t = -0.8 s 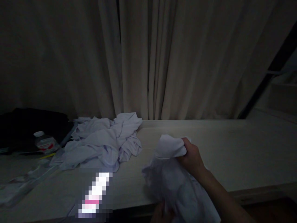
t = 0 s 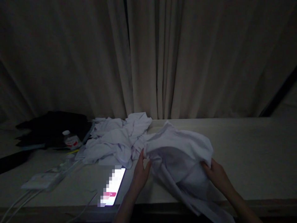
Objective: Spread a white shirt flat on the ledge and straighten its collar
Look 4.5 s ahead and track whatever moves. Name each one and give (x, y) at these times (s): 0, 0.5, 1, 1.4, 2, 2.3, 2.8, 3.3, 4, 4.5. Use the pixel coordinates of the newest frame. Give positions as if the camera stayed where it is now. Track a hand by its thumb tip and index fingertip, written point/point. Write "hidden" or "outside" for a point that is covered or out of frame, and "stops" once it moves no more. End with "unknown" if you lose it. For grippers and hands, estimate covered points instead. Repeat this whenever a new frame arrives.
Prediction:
white collared shirt: (182, 166) (180, 176) (181, 178) (181, 179) (181, 178) (181, 178) (181, 178) (181, 178) (181, 178) (184, 178)
left hand: (147, 162)/(141, 151) (119, 174)/(114, 170) (114, 184)/(113, 177) (118, 184)/(112, 176) (119, 178)/(114, 173) (117, 182)/(115, 175) (121, 183)/(118, 178) (117, 191)/(111, 184) (114, 191)/(110, 186) (155, 185)/(146, 174)
right hand: (203, 162)/(201, 161) (198, 178)/(199, 175) (198, 179)/(200, 177) (198, 179)/(200, 178) (198, 179)/(200, 178) (198, 179)/(200, 178) (198, 179)/(201, 178) (199, 179)/(200, 177) (199, 179)/(199, 178) (198, 164)/(199, 160)

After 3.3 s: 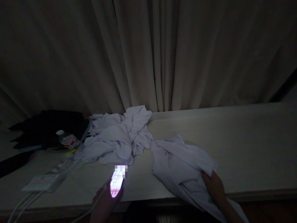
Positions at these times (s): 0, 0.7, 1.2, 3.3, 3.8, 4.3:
white collared shirt: (185, 171) (185, 171) (188, 173) (184, 169) (168, 203) (192, 193)
left hand: (119, 188)/(112, 180) (116, 188)/(112, 183) (157, 181)/(148, 170) (136, 123)/(138, 119) unknown
right hand: (203, 172)/(204, 169) (203, 172)/(204, 170) (204, 158)/(204, 153) (243, 169)/(230, 159) (166, 168)/(160, 143) (196, 131)/(191, 124)

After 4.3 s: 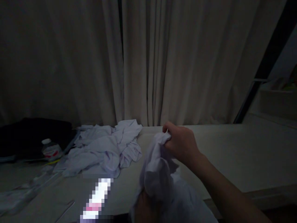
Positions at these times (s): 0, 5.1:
right hand: (169, 136)/(166, 132) (181, 164)/(178, 162)

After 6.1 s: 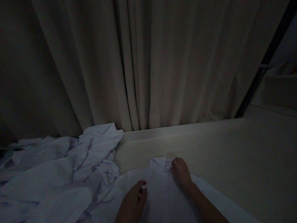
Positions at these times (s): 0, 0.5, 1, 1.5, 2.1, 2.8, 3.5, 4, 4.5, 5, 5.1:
white collared shirt: (162, 201) (166, 199) (165, 201) (164, 195) (164, 195) (164, 195) (165, 196) (164, 195) (164, 197) stops
right hand: (175, 168)/(172, 167) (177, 186)/(171, 180) (177, 184)/(173, 181) (174, 171)/(176, 167) (179, 168)/(176, 168) (176, 165)/(176, 165) (179, 164)/(174, 163) (175, 157)/(173, 157) (175, 172)/(174, 166) stops

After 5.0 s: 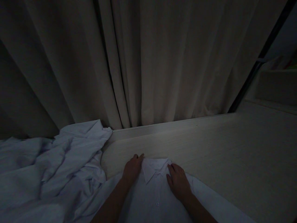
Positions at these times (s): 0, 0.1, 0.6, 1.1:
right hand: (169, 175)/(168, 165) (169, 174)/(168, 165) (170, 174)/(169, 165) (170, 160)/(168, 159)

